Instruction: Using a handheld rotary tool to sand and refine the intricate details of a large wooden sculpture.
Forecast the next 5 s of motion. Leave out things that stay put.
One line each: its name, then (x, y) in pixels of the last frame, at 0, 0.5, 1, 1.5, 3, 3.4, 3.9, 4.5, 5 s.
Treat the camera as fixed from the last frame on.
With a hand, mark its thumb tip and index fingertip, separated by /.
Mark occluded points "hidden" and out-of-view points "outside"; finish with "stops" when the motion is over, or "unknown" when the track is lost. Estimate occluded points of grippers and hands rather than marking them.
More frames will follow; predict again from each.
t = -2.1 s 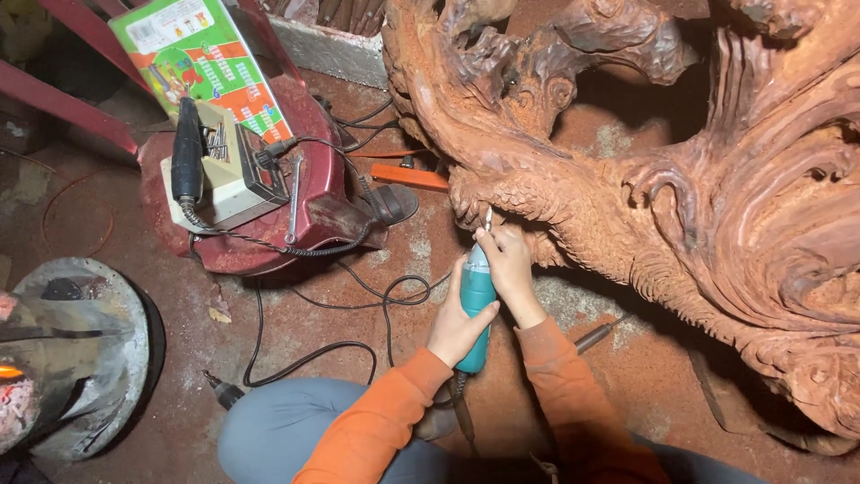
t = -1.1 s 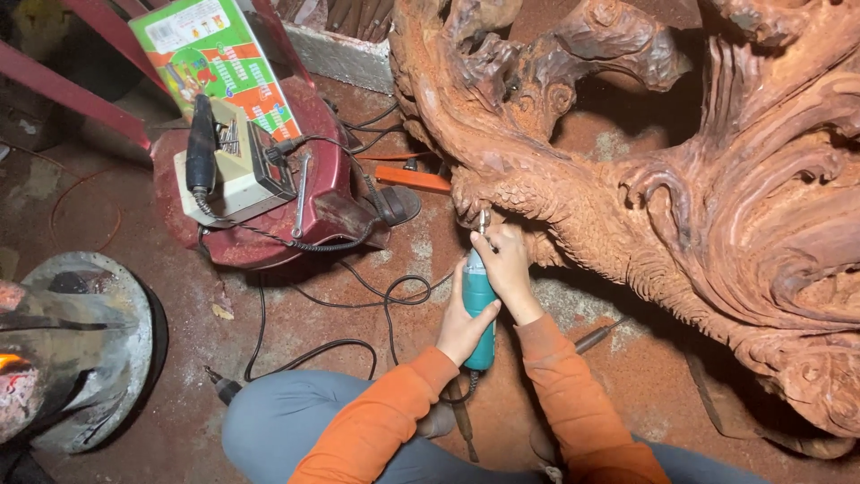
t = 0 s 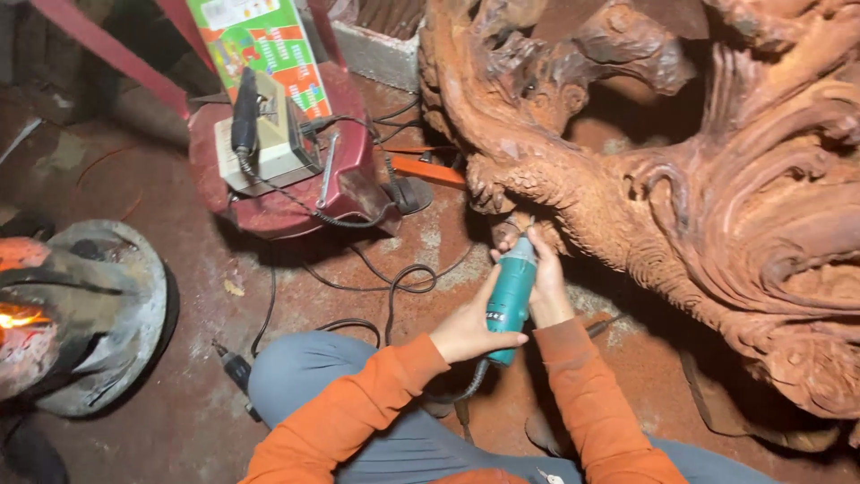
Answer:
teal handheld rotary tool: (511, 296) (495, 287) (504, 268) (512, 282) (487, 273) (487, 270) (490, 272) stops
left hand: (537, 337)/(506, 262) (521, 294)/(479, 244) (531, 274)/(484, 233) (539, 324)/(492, 248) (508, 295)/(470, 234) (509, 292)/(471, 232) (513, 293)/(471, 233) (518, 294)/(475, 234) (520, 292)/(476, 234)
right hand: (534, 226)/(515, 235) (495, 221)/(486, 231) (493, 204)/(491, 225) (506, 221)/(495, 232) (485, 210)/(477, 215) (485, 207)/(477, 219) (486, 211)/(474, 215) stops

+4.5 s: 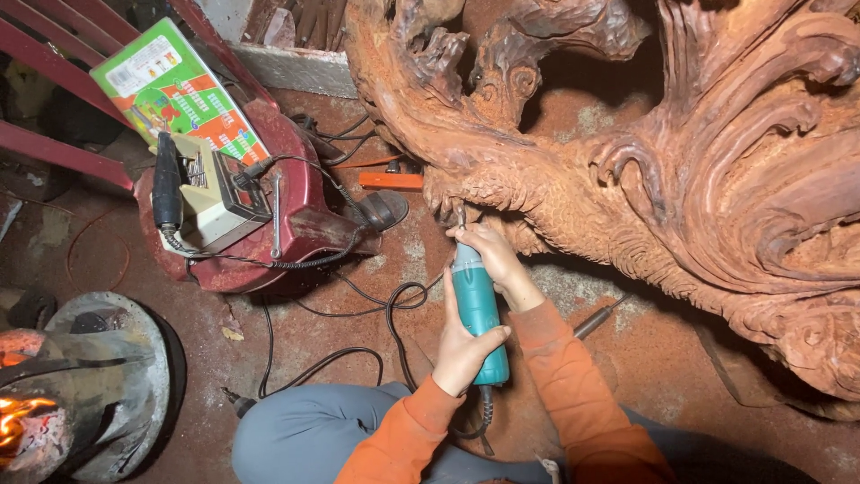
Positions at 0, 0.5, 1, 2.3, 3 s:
left hand: (502, 332)/(447, 269) (504, 331)/(447, 270) (522, 326)/(455, 263) (511, 321)/(447, 259) (492, 336)/(443, 272)

